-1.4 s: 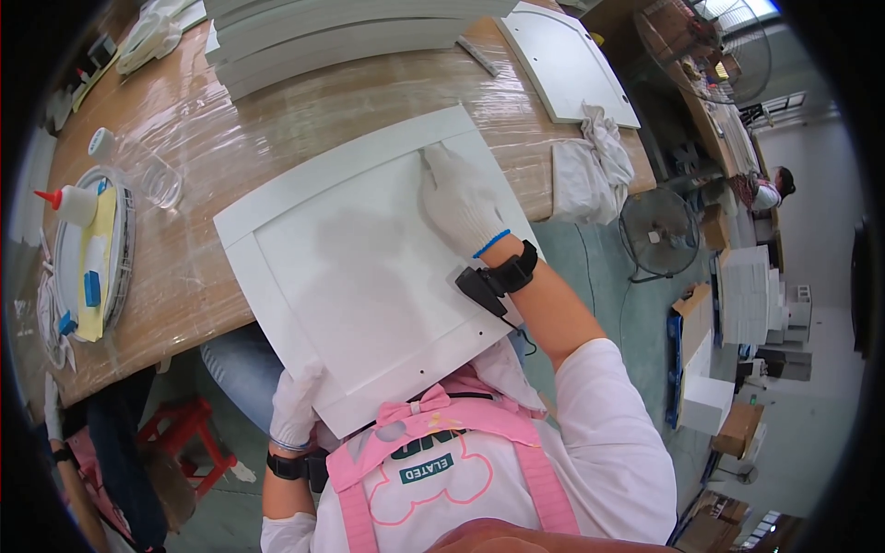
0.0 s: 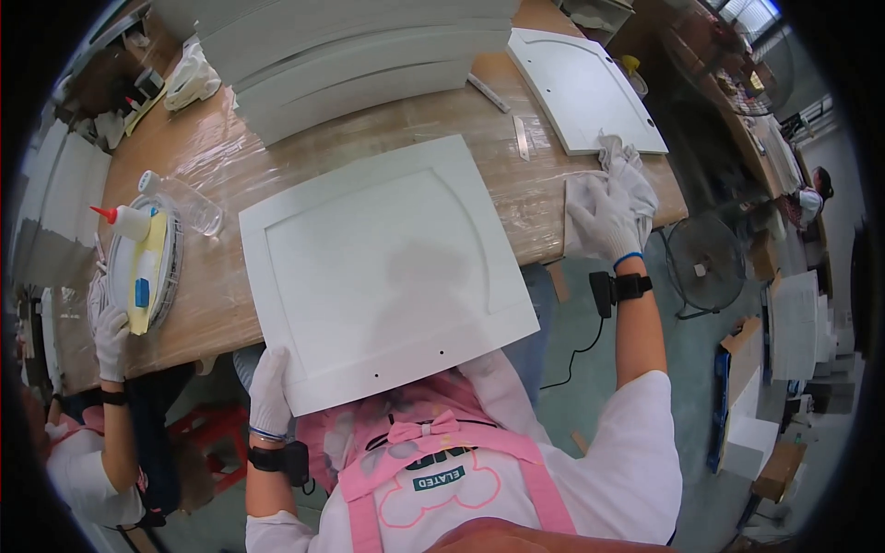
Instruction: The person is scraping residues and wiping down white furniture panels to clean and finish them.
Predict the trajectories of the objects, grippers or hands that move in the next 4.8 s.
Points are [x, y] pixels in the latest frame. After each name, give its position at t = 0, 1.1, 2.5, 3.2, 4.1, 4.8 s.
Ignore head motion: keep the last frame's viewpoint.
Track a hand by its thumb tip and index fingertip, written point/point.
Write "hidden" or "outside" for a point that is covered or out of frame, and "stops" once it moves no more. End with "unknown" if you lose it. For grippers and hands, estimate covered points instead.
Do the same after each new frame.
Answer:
white wiping cloth: [619, 187] [650, 285] [559, 195] [562, 204] stops
clear plastic bottle: [185, 205] [173, 211] [366, 155] [420, 178] [426, 224] [426, 239]
left hand: [275, 347]/[285, 335] [180, 199]/[158, 188] [364, 160]/[362, 125] [410, 189]/[433, 157] [423, 231]/[444, 200] [399, 255]/[432, 216]
right hand: [576, 205]/[593, 179] [664, 267]/[664, 258] [569, 191]/[572, 174] [570, 191]/[566, 181] stops

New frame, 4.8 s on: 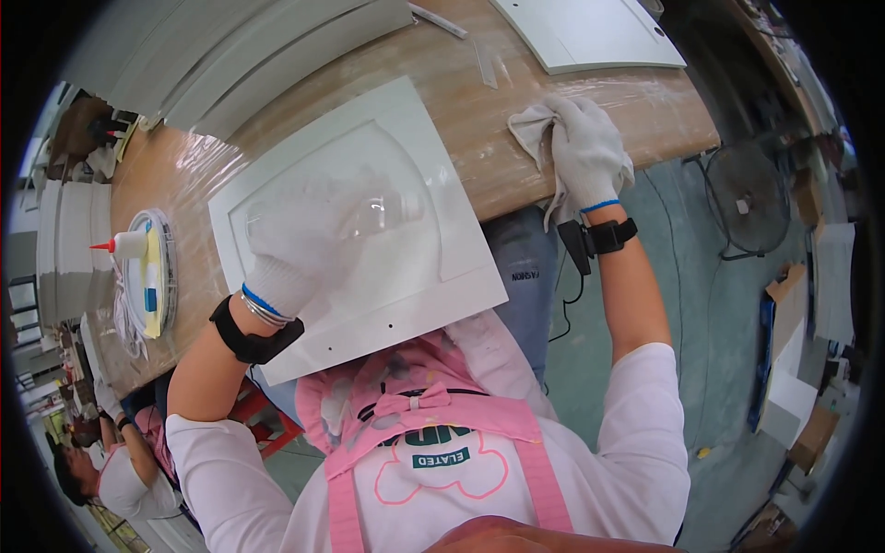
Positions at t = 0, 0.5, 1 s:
white wiping cloth: [539, 138] [543, 146] [491, 270]
clear plastic bottle: [353, 214] [161, 220] [163, 237]
left hand: [350, 229]/[374, 181] [178, 209]/[151, 209] [284, 326]/[245, 287]
right hand: [559, 117]/[552, 102] [546, 121]/[551, 107] [502, 240]/[495, 218]

